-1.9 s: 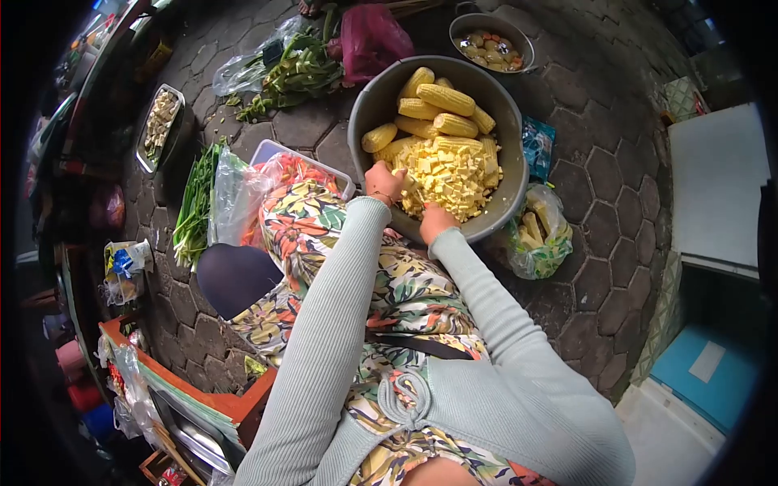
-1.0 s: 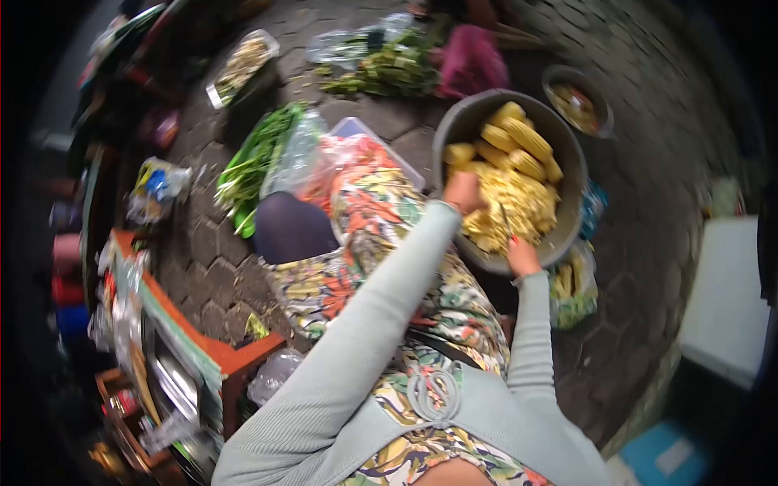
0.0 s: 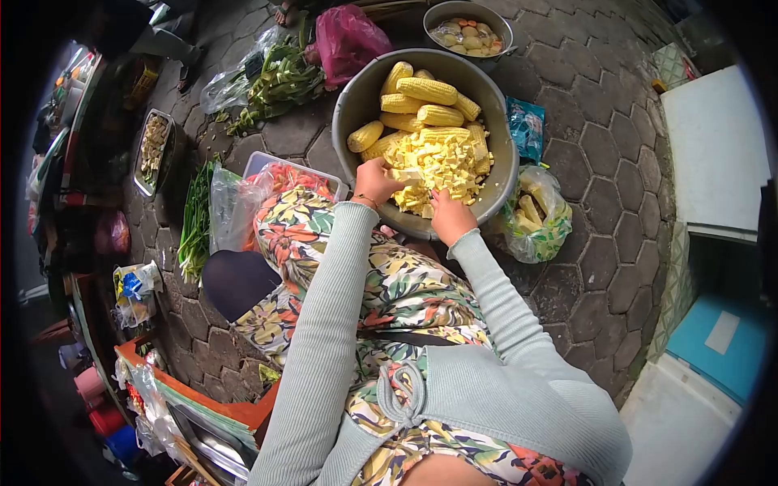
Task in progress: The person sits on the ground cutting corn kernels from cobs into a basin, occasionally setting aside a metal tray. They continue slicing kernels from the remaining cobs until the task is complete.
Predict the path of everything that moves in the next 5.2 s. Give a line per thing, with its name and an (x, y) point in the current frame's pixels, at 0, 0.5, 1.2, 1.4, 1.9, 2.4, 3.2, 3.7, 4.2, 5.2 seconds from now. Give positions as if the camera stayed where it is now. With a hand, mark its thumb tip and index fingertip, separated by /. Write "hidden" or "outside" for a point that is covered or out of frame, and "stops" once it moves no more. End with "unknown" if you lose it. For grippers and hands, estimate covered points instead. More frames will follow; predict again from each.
red-handled knife: (429, 186) (418, 187) (417, 178) (425, 180) (442, 184) (443, 184) (419, 171) (416, 172) (427, 175) (428, 176)
left hand: (399, 183)/(385, 174) (406, 181)/(394, 165) (412, 179)/(403, 163) (409, 175)/(404, 168) (407, 172)/(400, 164) (407, 157)/(403, 148) (409, 170)/(397, 160) (407, 172)/(401, 164) (399, 177)/(404, 163) (405, 168)/(398, 150)
right hand: (434, 202)/(444, 201) (424, 202)/(434, 201) (425, 187)/(432, 186) (435, 197)/(434, 186) (450, 199)/(453, 190) (443, 194)/(445, 182) (426, 189)/(435, 187) (425, 189)/(434, 186) (433, 192)/(443, 188) (435, 194)/(445, 193)

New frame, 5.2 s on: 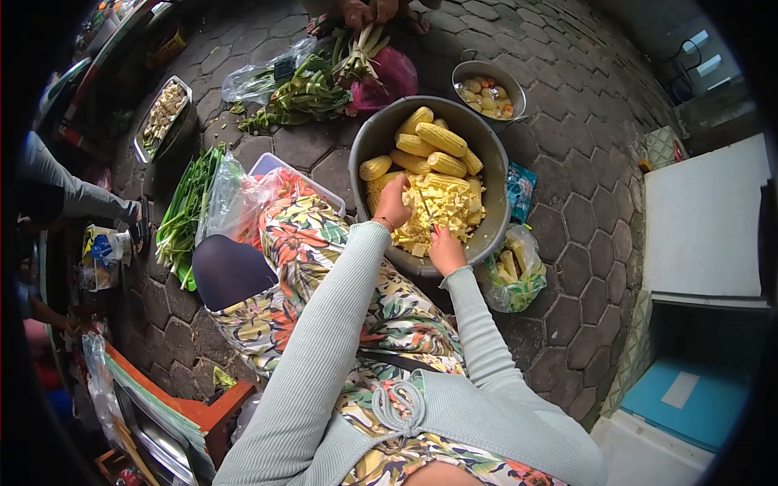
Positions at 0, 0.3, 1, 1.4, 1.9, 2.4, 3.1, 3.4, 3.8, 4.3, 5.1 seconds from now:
partly cut corn cob: (407, 198) (408, 199) (412, 203) (412, 207) (411, 205) (411, 207) (412, 212) (403, 210) (403, 212) stops
left hand: (411, 205)/(409, 187) (410, 205)/(404, 189) (413, 215)/(405, 202) (414, 209)/(412, 199) (416, 212)/(408, 198) (415, 215)/(407, 201) (417, 218)/(414, 208) (398, 202)/(391, 191) (404, 209)/(391, 199) (406, 212)/(391, 205) (404, 208)/(385, 210)
right hand: (433, 234)/(441, 234) (430, 234)/(438, 235) (430, 231)/(437, 230) (436, 241)/(443, 239) (429, 231)/(436, 229) (421, 229)/(427, 229) (427, 232)/(432, 232) (432, 242)/(439, 240) (422, 238)/(430, 238) (424, 228)/(426, 229) (428, 239)/(433, 238)

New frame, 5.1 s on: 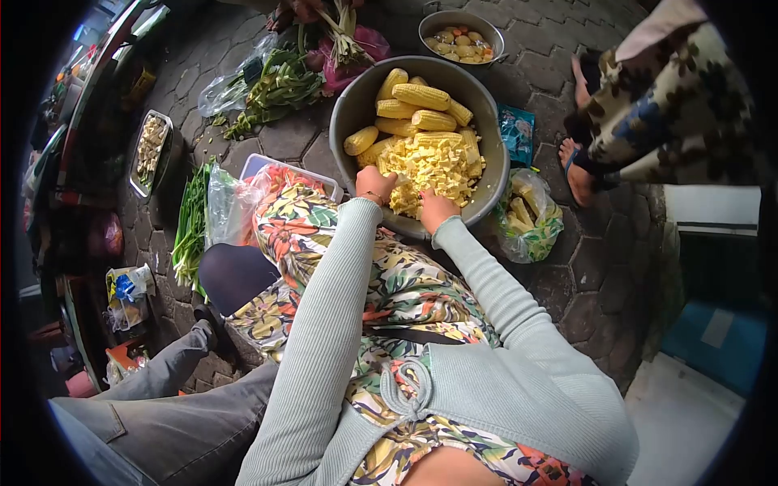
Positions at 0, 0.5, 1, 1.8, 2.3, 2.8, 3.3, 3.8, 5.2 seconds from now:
red-handled knife: (417, 188) (419, 189) (409, 184) (419, 198) (420, 193) (405, 187) (418, 191) (430, 195) (428, 174)
left hand: (395, 174)/(377, 181) (396, 182)/(381, 175) (400, 183)/(386, 173) (398, 183)/(390, 172) (399, 189)/(390, 175) (400, 183)/(388, 172) (396, 176)/(391, 164) (299, 213)/(302, 210) (394, 169)/(390, 177)
right hand: (426, 201)/(432, 199) (428, 199)/(436, 196) (417, 193)/(422, 194) (428, 203)/(435, 201) (428, 202)/(435, 202) (415, 196)/(421, 196) (430, 197)/(431, 190) (425, 196)/(423, 182) (433, 195)/(444, 190)

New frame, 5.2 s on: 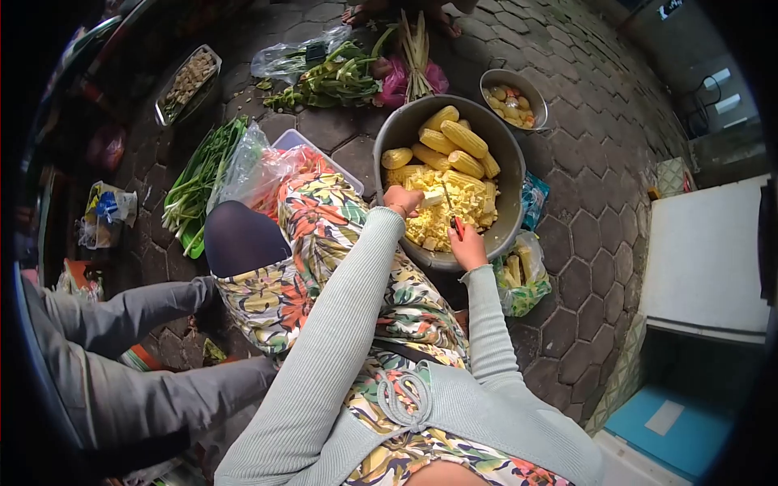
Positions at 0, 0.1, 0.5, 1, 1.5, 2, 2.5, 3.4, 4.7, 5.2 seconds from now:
red-handled knife: (451, 210) (452, 214) (488, 211) (509, 217) (571, 284) (516, 234) (489, 222) (445, 215) (430, 218) (430, 223)
partly cut corn cob: (429, 198) (428, 198) (449, 193) (474, 186) (519, 252) hidden hidden hidden hidden hidden
yellow corn cob: (396, 158) (396, 158) (396, 158) (396, 158) (396, 158) (396, 158) (401, 157) (428, 199) (421, 205) (425, 205)
left hand: (421, 195)/(414, 201) (420, 201)/(412, 199) (430, 192)/(433, 179) (455, 178)/(453, 174) (521, 249)/(516, 242) (428, 171)/(428, 162) (400, 162)/(402, 149) (431, 217)/(430, 192) (428, 215)/(425, 195) (425, 211)/(425, 190)
right hand: (450, 230)/(460, 229) (451, 235)/(460, 237) (474, 232)/(482, 228) (495, 234)/(501, 232) (550, 288)/(556, 287) (501, 239)/(506, 234) (476, 241)/(482, 235) (445, 230)/(452, 232) (434, 230)/(438, 231) (433, 240)/(435, 240)

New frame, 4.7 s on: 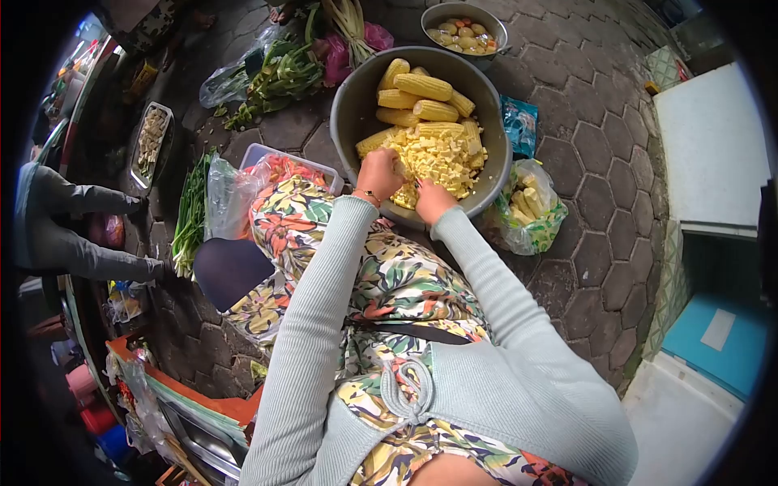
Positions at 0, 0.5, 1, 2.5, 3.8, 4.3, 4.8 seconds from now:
left hand: (405, 177)/(396, 158) (400, 174)/(393, 153) (403, 172)/(391, 154) (401, 176)/(391, 160) (388, 172)/(395, 158) (395, 171)/(385, 153) (397, 172)/(386, 159)

